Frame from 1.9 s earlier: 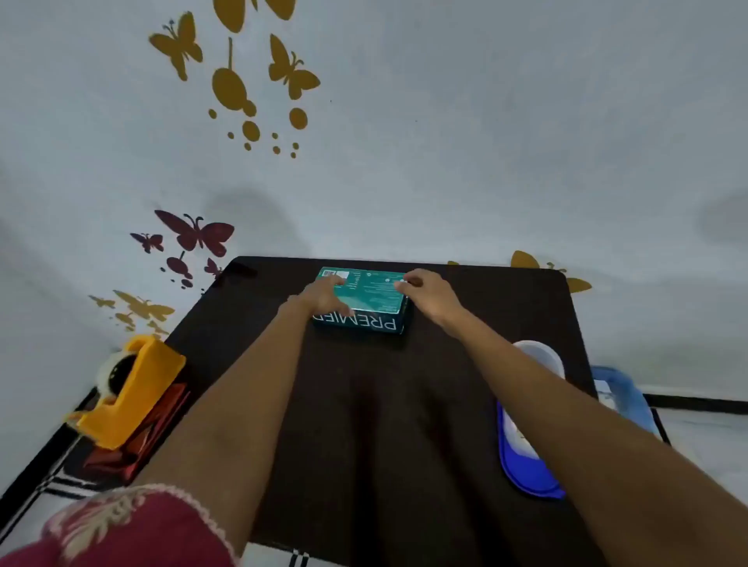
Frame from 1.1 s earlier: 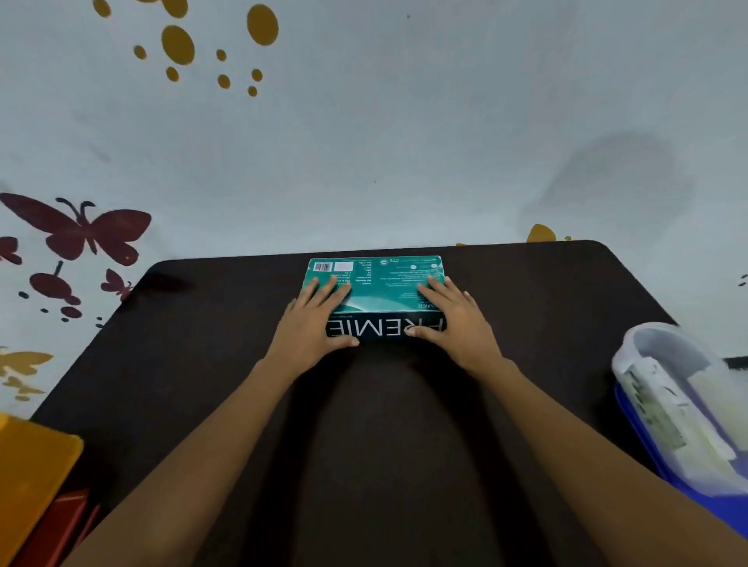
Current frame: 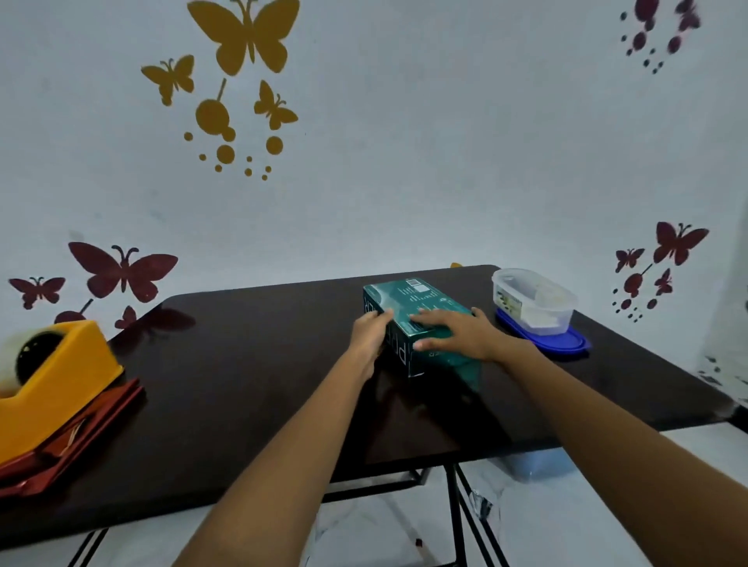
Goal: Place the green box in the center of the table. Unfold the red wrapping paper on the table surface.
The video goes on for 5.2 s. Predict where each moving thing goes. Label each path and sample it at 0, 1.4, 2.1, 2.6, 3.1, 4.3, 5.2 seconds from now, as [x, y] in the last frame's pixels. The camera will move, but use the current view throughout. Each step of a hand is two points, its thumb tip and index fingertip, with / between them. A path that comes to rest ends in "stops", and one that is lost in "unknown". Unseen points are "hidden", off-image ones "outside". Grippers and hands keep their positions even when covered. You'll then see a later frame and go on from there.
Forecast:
green Premier box: [418, 324] [440, 305] stops
red and silver wrapping paper: [72, 442] [51, 444] [264, 351] [314, 331] [305, 347] [279, 352] [293, 300]
yellow tape dispenser: [49, 383] [39, 393] [23, 397] stops
left hand: [393, 311]/[391, 313] [11, 415]/outside [237, 361]/[239, 322] [254, 356]/[253, 344] [303, 290]/[303, 311] [317, 282]/[311, 303] [220, 326]/[219, 319]
right hand: [412, 342]/[409, 313] [13, 452]/[58, 438] [274, 365]/[288, 363] [347, 341]/[370, 342] [331, 322]/[340, 319] [336, 351]/[339, 336] [376, 281]/[368, 285]

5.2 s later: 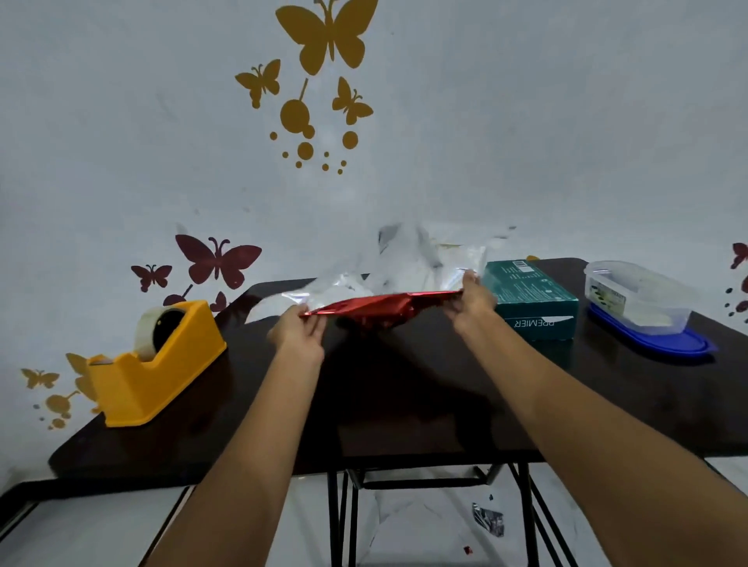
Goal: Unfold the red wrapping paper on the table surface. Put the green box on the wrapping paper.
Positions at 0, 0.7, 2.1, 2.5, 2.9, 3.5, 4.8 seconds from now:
green Premier box: [528, 300] [528, 300] [515, 296] [428, 263] [392, 295] [388, 312] [389, 315]
red and silver wrapping paper: [383, 288] [367, 352] [389, 365] [403, 377] stops
left hand: [312, 311]/[311, 304] [367, 379]/[365, 359] [417, 346]/[386, 340] [387, 303]/[359, 290] [390, 313]/[390, 272] [407, 310]/[400, 286] [314, 325]/[306, 318]
right hand: [460, 271]/[452, 276] [462, 279]/[459, 282] [481, 300]/[553, 280] [443, 277]/[490, 240] [428, 297]/[452, 239] [457, 309]/[454, 307] [406, 321]/[418, 272]

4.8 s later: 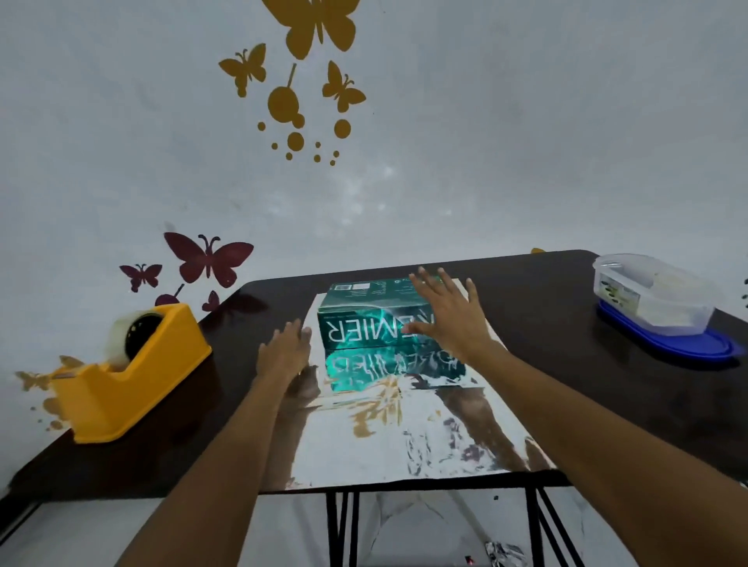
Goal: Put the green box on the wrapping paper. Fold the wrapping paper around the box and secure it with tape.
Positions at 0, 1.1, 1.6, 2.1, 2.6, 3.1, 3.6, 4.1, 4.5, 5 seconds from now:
red and silver wrapping paper: [397, 386] [397, 386] [397, 386] [397, 386] [397, 386] [395, 363] [394, 382] [398, 375] [403, 376] [387, 380]
left hand: [303, 328]/[295, 320] [316, 343]/[312, 332] [312, 331]/[314, 309] [345, 262]/[346, 263] [378, 298]/[374, 273] [377, 275]/[373, 261] [369, 283]/[371, 258] [368, 289]/[368, 249] [362, 282]/[369, 277] [351, 288]/[362, 283]
right hand: [400, 323]/[413, 270] [413, 327]/[411, 289] [408, 325]/[411, 278] [412, 268]/[425, 251] [396, 300]/[401, 252] [396, 297]/[397, 225] [411, 270]/[405, 229] [427, 257]/[419, 251] [453, 269]/[464, 276] [389, 324]/[393, 267]

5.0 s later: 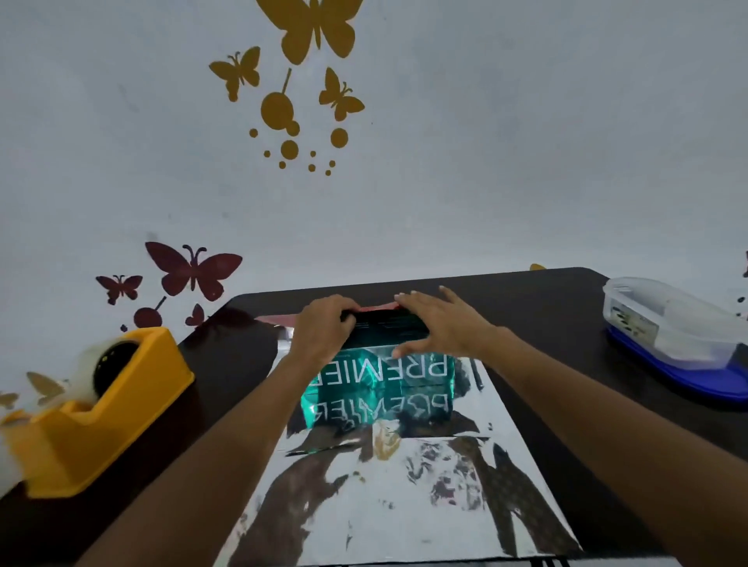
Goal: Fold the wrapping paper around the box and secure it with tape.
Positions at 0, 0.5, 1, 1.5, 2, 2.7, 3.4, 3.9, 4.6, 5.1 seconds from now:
left hand: [349, 313]/[360, 306] [365, 321]/[365, 318] [369, 367]/[364, 324] [374, 366]/[369, 325] [374, 368]/[366, 329] [371, 380]/[368, 326] [369, 382]/[368, 327] [353, 380]/[354, 330] stops
right hand: [391, 355]/[395, 290] [387, 365]/[384, 319] [398, 363]/[393, 308] [403, 363]/[398, 321] [400, 365]/[398, 322] [399, 368]/[394, 319] [377, 366]/[373, 316] [379, 367]/[372, 326] [482, 328]/[492, 336] [488, 329]/[480, 338]

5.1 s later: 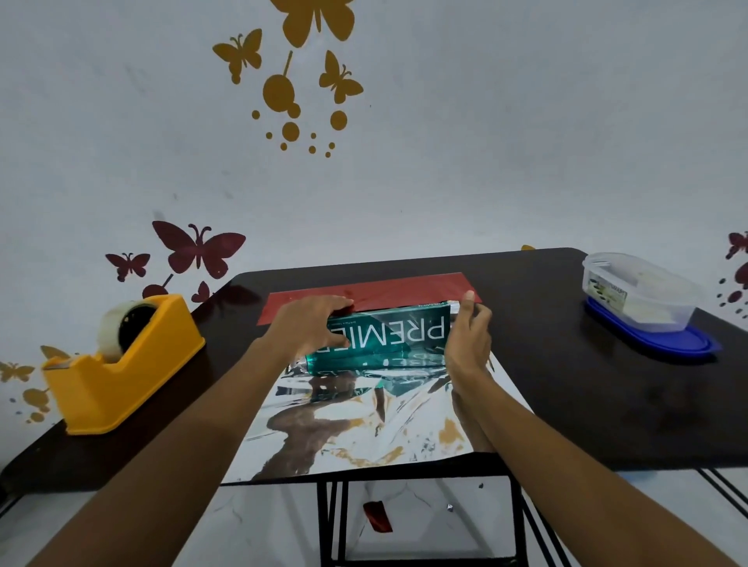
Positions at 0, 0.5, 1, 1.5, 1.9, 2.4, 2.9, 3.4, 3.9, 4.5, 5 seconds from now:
green Premier box: [380, 327] [375, 330] [365, 332] [369, 333] [370, 330] [385, 325] [375, 334] [382, 330] stops
left hand: [354, 341]/[351, 294] [357, 341]/[352, 294] [338, 326]/[308, 266] [328, 353]/[306, 335] [331, 359]/[312, 326] [334, 358]/[310, 319] [362, 337]/[355, 291] [361, 340]/[363, 294] [363, 334]/[367, 298] [361, 335]/[366, 303] [359, 331]/[363, 302]
right hand: [473, 293]/[467, 304] [445, 290]/[463, 301] [357, 330]/[363, 295] [355, 336]/[366, 295] [345, 340]/[352, 282] [337, 348]/[340, 297] [357, 337]/[354, 264] [406, 327]/[402, 299] [403, 327]/[400, 293] [441, 346]/[459, 312] [439, 348]/[447, 311]

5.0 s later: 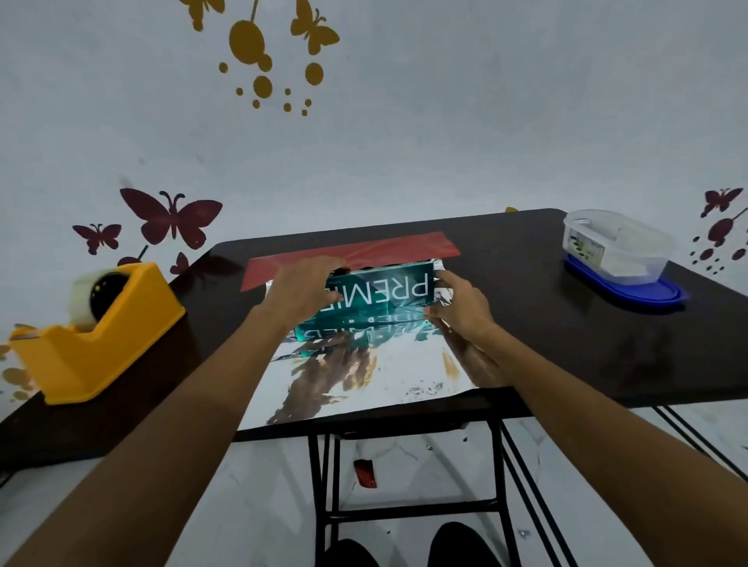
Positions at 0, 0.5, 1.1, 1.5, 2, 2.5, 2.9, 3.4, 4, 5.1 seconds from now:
yellow tape dispenser: [96, 333] [96, 333] [96, 333] [96, 333] [96, 333] [104, 331] [150, 317] [178, 309] stops
left hand: [342, 293]/[345, 264] [344, 290]/[348, 260] [342, 291]/[336, 251] [341, 287]/[335, 263] [236, 267]/[166, 228] [121, 357]/[70, 376] [165, 340]/[126, 373] [190, 331]/[151, 346] [302, 316]/[290, 315] [331, 288]/[324, 261]
right hand: [423, 308]/[430, 271] [380, 286]/[374, 248] [376, 285]/[373, 253] [343, 284]/[339, 239] [342, 284]/[334, 260] [341, 289]/[336, 262] [341, 288]/[335, 262] [339, 291]/[335, 264] [338, 288]/[334, 259] [341, 287]/[348, 243]

